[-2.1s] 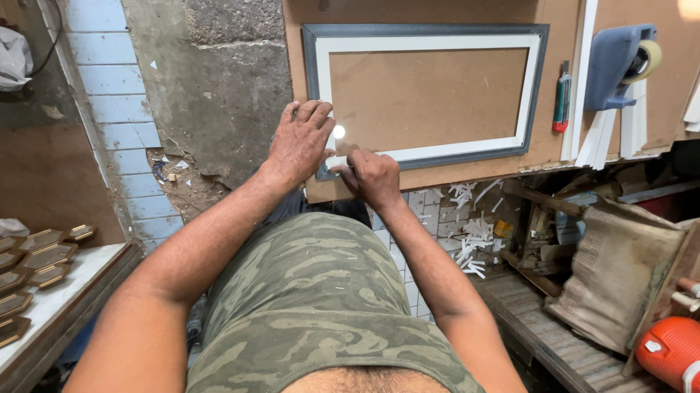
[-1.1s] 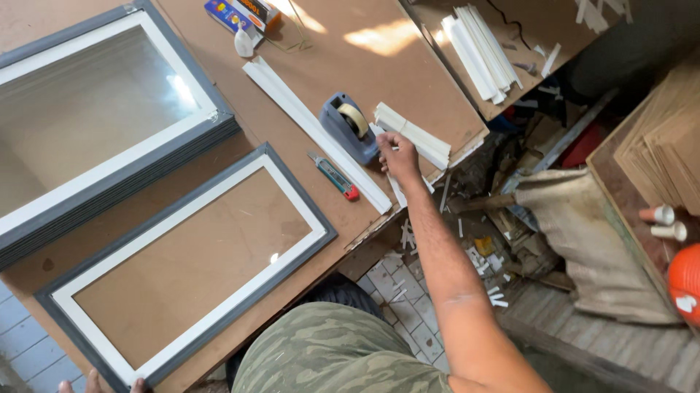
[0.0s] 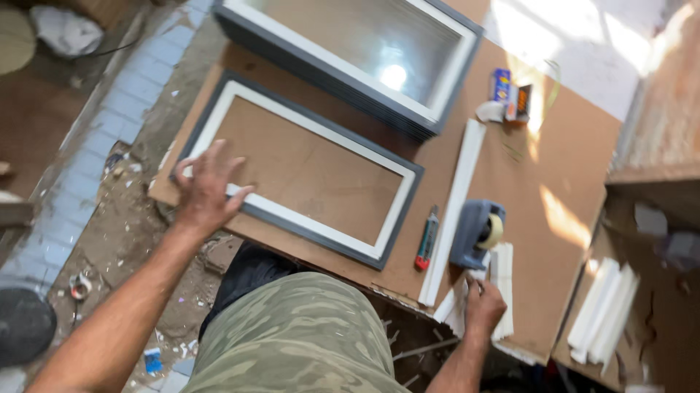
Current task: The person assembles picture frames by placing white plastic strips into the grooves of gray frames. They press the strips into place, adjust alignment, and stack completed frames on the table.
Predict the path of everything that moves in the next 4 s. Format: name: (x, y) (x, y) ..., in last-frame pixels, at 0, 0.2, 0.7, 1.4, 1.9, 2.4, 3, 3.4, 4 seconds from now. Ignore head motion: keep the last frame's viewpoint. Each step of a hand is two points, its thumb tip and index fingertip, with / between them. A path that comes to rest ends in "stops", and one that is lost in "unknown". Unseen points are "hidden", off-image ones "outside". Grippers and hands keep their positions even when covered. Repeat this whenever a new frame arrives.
gray picture frame with white border: (301, 169) (301, 169) (301, 169) (301, 169) (296, 175) (296, 177) (290, 171) (287, 167) (307, 176)
small piece of clear tape: (472, 275) (453, 252) (297, 161) (252, 103) (253, 105) (253, 105) (243, 97) (245, 93) hidden
left hand: (250, 192)/(240, 161) (301, 198)/(295, 176) (301, 160)/(297, 155) (254, 128)/(244, 106) (275, 147)/(257, 113) (272, 151)/(260, 124) (269, 141)/(256, 108) (269, 139)/(252, 96) (210, 164)/(189, 141)
right hand: (476, 273)/(478, 276) (448, 254)/(452, 256) (292, 178)/(302, 146) (256, 96)/(260, 98) (254, 96)/(255, 92) (249, 95)/(259, 73) (226, 106)/(243, 85) (233, 101)/(257, 75) (381, 258)/(404, 248)

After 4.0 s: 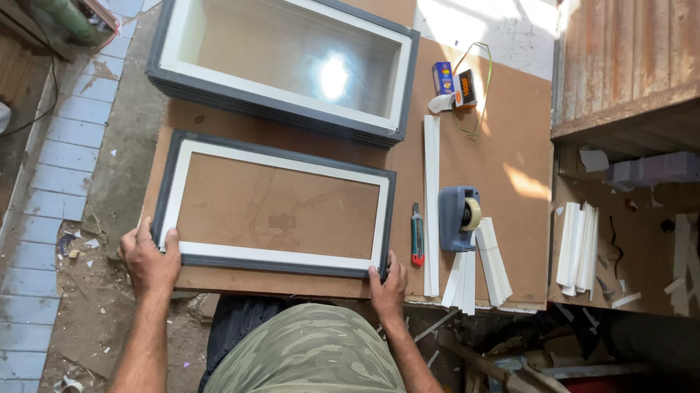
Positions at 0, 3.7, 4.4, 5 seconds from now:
left hand: (176, 227)/(147, 210) outside outside outside
right hand: (372, 265)/(391, 249) outside outside outside

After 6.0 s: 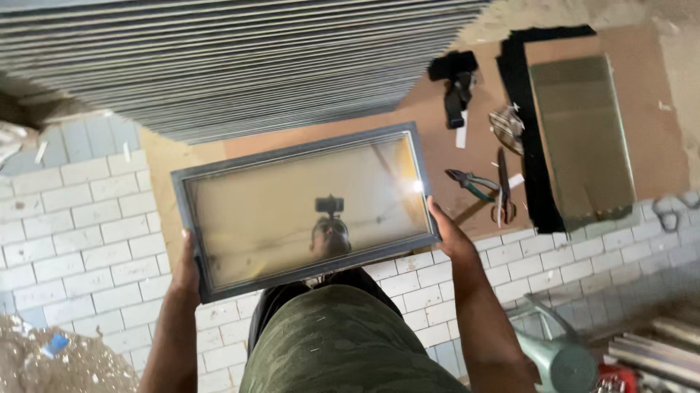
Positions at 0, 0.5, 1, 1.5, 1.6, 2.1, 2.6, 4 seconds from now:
stack of gray glazed frames: (308, 210) (292, 217) (237, 225) (234, 242) (235, 243) (241, 247) (126, 263) outside
left hand: (185, 233)/(200, 235) (165, 228)/(200, 229) (97, 219)/(143, 224) (93, 246)/(142, 244) (93, 240)/(143, 240) (106, 203)/(156, 199) outside/(35, 219) outside
right hand: (433, 199)/(415, 201) (422, 217)/(408, 220) (370, 256)/(358, 254) (381, 222)/(355, 229) (385, 213)/(359, 219) (383, 199)/(359, 196) (290, 218)/(280, 210) outside

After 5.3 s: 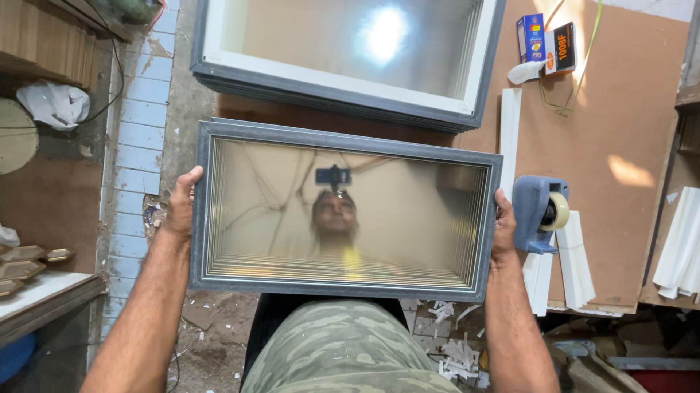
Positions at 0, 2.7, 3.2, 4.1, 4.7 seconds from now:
stack of gray glazed frames: (345, 213) (320, 223) (332, 210) (343, 205) (331, 204)
left hand: (194, 167)/(224, 185) (131, 233)/(126, 174) (199, 225)/(196, 219) (279, 253)/(266, 251) (375, 248)/(349, 225)
right hand: (503, 193)/(474, 191) (507, 385)/(540, 289) (457, 283)/(475, 270) (540, 304)/(548, 304) (491, 289)/(505, 288)

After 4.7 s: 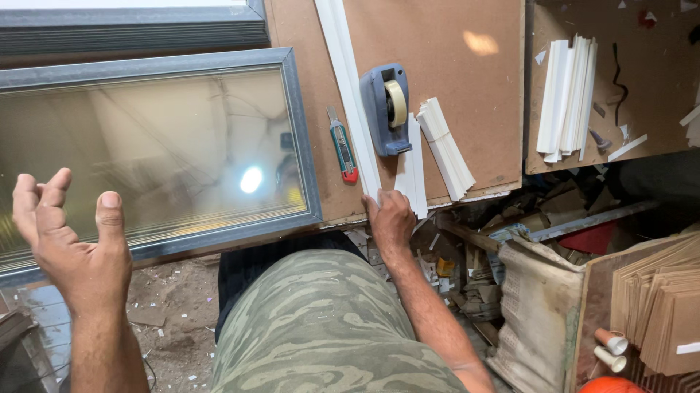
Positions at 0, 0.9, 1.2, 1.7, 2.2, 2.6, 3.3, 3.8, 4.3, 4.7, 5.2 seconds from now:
stack of gray glazed frames: (142, 162) (142, 162) (142, 162) (142, 162) (142, 162) (142, 162) (90, 157) (94, 161) stops
long white plastic strip: hidden (212, 226) (124, 202) (83, 122) (78, 98) (76, 83) (66, 83) (81, 85) stops
long white plastic strip: hidden (64, 175) (109, 209) (112, 200) (112, 200) (112, 200) (112, 200) (110, 207) (140, 221) (139, 236) (138, 235)
left hand: (113, 193)/(66, 173) (148, 232)/(142, 217) (30, 238)/(17, 198) outside outside outside outside outside outside outside outside
right hand: (363, 201)/(379, 196) (331, 219)/(335, 207) (285, 179)/(286, 181) (256, 90)/(264, 73) (244, 105)/(267, 78) (240, 112)/(273, 63) (241, 106)/(287, 65) (276, 184)/(312, 153) (302, 181)/(324, 162) (300, 207)/(320, 180) (295, 228)/(296, 205)

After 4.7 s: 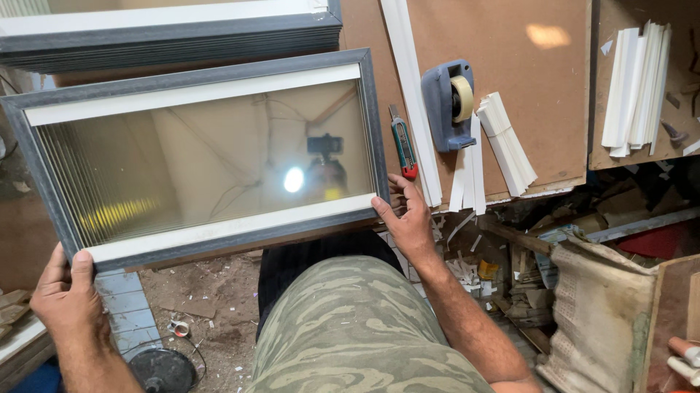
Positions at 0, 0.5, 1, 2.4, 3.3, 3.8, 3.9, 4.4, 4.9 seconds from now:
long white plastic strip: (230, 227) (230, 227) (248, 213) (195, 251) (226, 219) (232, 227) (232, 227) (237, 221) (262, 207)
left hand: (88, 257)/(69, 241) (89, 247)/(71, 234) (139, 259)/(92, 248) (72, 280)/(70, 290) (136, 276)/(100, 256) (125, 277)/(104, 261) (122, 281)/(103, 267) (132, 268)/(106, 259) (124, 260)/(102, 245)
right hand: (373, 201)/(390, 176) (369, 222)/(371, 200) (376, 203)/(371, 186) (376, 211)/(378, 218) (357, 230)/(372, 196) (368, 223)/(372, 200) (370, 219)/(373, 199) (373, 217)/(375, 199) (390, 188)/(397, 175)

